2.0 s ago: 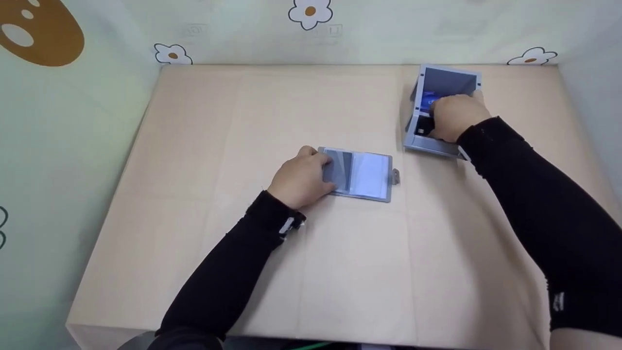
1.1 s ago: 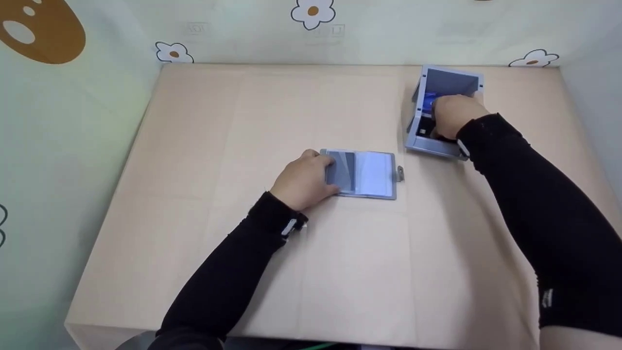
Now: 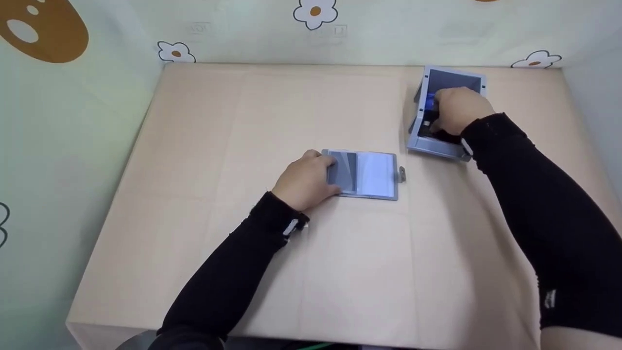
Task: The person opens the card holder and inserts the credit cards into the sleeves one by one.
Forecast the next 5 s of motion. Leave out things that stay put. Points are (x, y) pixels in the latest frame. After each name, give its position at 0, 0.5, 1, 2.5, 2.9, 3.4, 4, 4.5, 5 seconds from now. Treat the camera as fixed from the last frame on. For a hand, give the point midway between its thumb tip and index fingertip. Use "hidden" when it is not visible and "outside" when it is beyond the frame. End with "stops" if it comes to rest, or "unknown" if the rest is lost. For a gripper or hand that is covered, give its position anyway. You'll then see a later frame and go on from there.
black credit card: (436, 127) (446, 113) (394, 142) (362, 170) (360, 170) (354, 171) (349, 171) stops
right hand: (431, 124) (444, 100) (397, 124) (365, 159) (365, 159) (359, 162) (352, 171) (345, 175) (364, 172)

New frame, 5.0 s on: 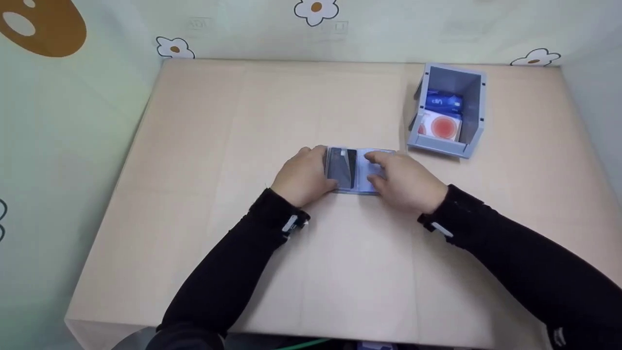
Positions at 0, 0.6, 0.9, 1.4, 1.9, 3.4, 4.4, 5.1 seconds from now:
gray card holder: (359, 171) (358, 171) (358, 170) (364, 171) (373, 171) (375, 172) (375, 171) hidden
left hand: (329, 172) (329, 162) (332, 159) (349, 157) (370, 168) (370, 192) (371, 192) unknown
right hand: (364, 169) (386, 180) (387, 178) (387, 176) (389, 174) (379, 176) (384, 176) unknown

